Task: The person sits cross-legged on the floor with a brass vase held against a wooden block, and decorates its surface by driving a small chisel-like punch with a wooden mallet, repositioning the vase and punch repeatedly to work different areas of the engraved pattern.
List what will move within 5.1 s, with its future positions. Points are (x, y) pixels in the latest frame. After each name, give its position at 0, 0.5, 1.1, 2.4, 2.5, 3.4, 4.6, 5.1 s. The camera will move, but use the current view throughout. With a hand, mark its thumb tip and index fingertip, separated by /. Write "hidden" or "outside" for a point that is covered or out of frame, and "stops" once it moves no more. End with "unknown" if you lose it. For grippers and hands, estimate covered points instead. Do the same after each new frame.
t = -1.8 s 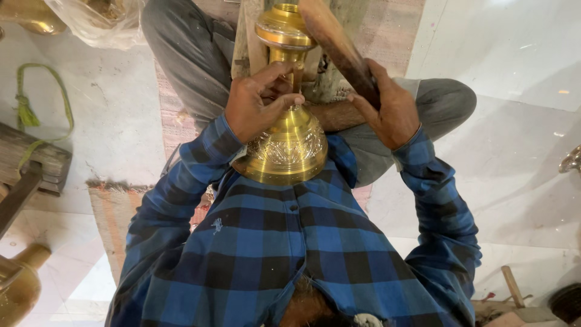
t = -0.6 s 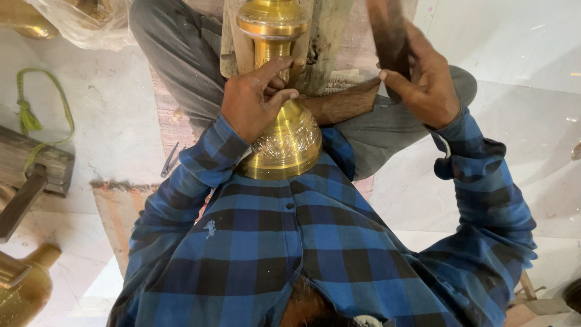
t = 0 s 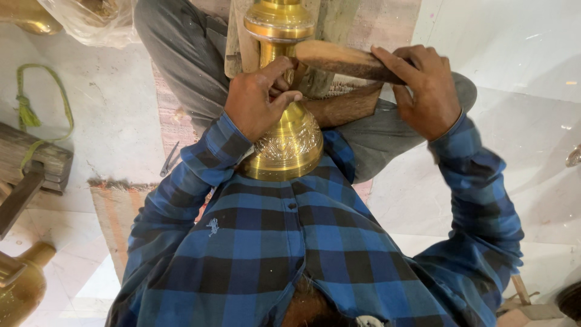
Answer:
wooden mallet stick: (354, 63) (372, 55) (390, 56) (438, 53) (435, 58) (409, 52) (450, 24) (403, 56)
small engraving punch: (296, 78) (304, 77) (313, 76) (342, 78) (341, 78) (340, 75) (327, 72) (288, 50)
left hand: (299, 95)/(295, 62) (305, 97)/(303, 61) (311, 99)/(314, 62) (334, 98)/(342, 62) (336, 96)/(343, 62) (336, 95)/(342, 57) (322, 91)/(329, 53) (292, 61)/(290, 37)
right hand: (393, 80)/(382, 50) (397, 80)/(402, 42) (403, 85)/(404, 45) (430, 87)/(443, 45) (427, 88)/(442, 49) (439, 76)/(442, 47) (427, 66)/(438, 25) (417, 93)/(427, 53)

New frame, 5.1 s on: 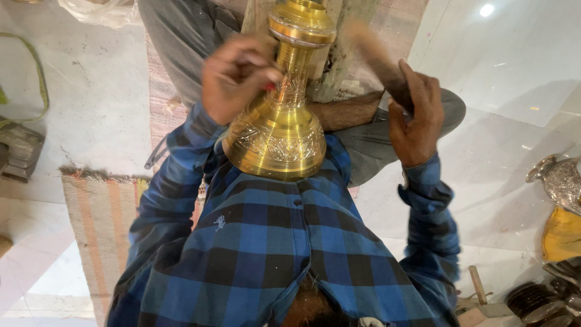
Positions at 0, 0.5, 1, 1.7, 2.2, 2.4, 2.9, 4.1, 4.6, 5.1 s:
engraved brass vase: (282, 113) (278, 113) (269, 113) (277, 122) stops
wooden mallet stick: (383, 69) (340, 110) (339, 139) (372, 78) (392, 63) (348, 70) (350, 75) (360, 82) stops
small engraving punch: (270, 60) (213, 102) (208, 74) (288, 88) (287, 85) (289, 85) (291, 87) (293, 94) stops
left hand: (274, 70)/(271, 47) (220, 104)/(199, 85) (217, 66)/(196, 46) (287, 105)/(287, 72) (287, 101)/(285, 65) (288, 102)/(286, 72) (292, 105)/(294, 76) (292, 110)/(294, 84) stops
right hand: (395, 106)/(405, 69) (330, 123)/(323, 122) (325, 164)/(323, 146) (369, 124)/(384, 82) (388, 94)/(396, 56) (384, 94)/(376, 58) (388, 96)/(380, 63) (389, 99)/(383, 69) stops

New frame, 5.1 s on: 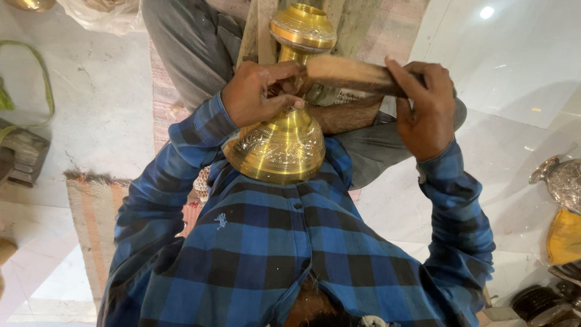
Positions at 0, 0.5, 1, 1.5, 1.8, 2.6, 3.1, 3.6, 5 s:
wooden mallet stick: (370, 76) (372, 72) (370, 75) (375, 73) (369, 69) (370, 63) (371, 66) (364, 69) (353, 113)
small engraving punch: (304, 88) (304, 85) (300, 89) (300, 88) (301, 87) (299, 86) (297, 86) (296, 87) (208, 86)
left hand: (300, 104)/(304, 79) (301, 107)/(305, 76) (299, 107)/(300, 85) (296, 103)/(303, 72) (296, 105)/(305, 74) (295, 106)/(303, 77) (293, 104)/(300, 77) (289, 104)/(297, 78) (217, 87)/(201, 70)
right hand: (400, 95)/(395, 59) (399, 90)/(389, 60) (397, 90)/(398, 58) (405, 88)/(399, 52) (399, 86)/(393, 55) (392, 86)/(392, 54) (402, 80)/(397, 55) (398, 80)/(383, 54) (333, 132)/(328, 128)

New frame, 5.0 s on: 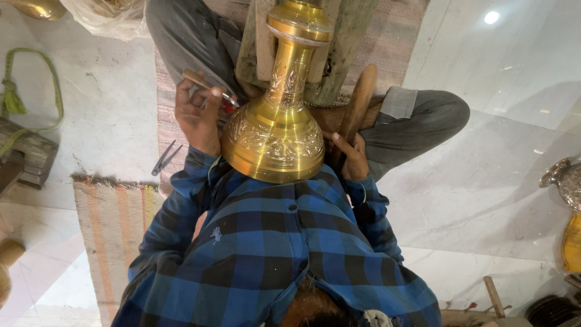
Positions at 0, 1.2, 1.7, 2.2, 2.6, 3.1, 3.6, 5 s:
wooden mallet stick: (355, 114) (385, 60) (371, 56) (373, 58) (377, 58) (368, 72) (405, 49) (376, 59)
small engraving punch: (209, 87) (299, 82) (297, 81) (298, 80) (298, 81) (299, 85) (303, 80) (301, 85)
left hand: (217, 88)/(201, 71) (299, 103)/(303, 71) (297, 100)/(297, 67) (296, 98)/(297, 64) (295, 100)/(297, 66) (297, 103)/(298, 75) (297, 99)/(299, 64) (298, 103)/(303, 70)
right hand: (335, 133)/(330, 130) (388, 99)/(402, 57) (396, 86)/(396, 47) (406, 87)/(402, 47) (405, 81)/(397, 51) (407, 86)/(404, 56) (397, 87)/(413, 46) (405, 85)/(404, 49)

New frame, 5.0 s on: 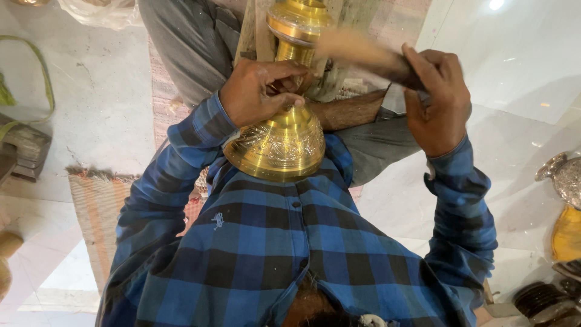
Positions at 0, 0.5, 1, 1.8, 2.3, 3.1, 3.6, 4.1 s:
wooden mallet stick: (381, 60) (368, 67) (372, 63) (369, 65) (367, 63) (362, 63) (355, 62) (414, 56)
small engraving punch: (305, 84) (305, 84) (306, 80) (302, 84) (301, 82) (300, 80) (299, 79) (225, 46)
left hand: (302, 103)/(307, 69) (302, 102)/(308, 69) (300, 100)/(306, 70) (298, 102)/(303, 68) (297, 102)/(301, 69) (297, 101)/(300, 71) (294, 99)/(299, 66) (236, 56)/(222, 29)
right hand: (409, 87)/(410, 52) (406, 86)/(401, 53) (410, 83)/(402, 45) (408, 87)/(402, 49) (412, 81)/(400, 48) (408, 77)/(395, 46) (392, 83)/(385, 51) (385, 86)/(418, 61)

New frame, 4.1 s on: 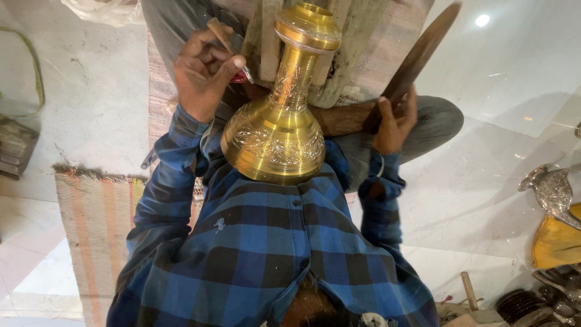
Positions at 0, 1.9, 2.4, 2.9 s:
engraved brass vase: (284, 111) (334, 140) (362, 28) hidden
wooden mallet stick: (411, 66) (376, 133) stops
small engraving punch: (230, 48) hidden (276, 123) (249, 102)
left hand: (240, 58)/(227, 32) (287, 32)/(286, 29) (297, 113)/(283, 127) (292, 95)/(277, 74)
right hand: (382, 95)/(413, 72) (409, 205)/(404, 190) (462, 63)/(509, 18) unknown

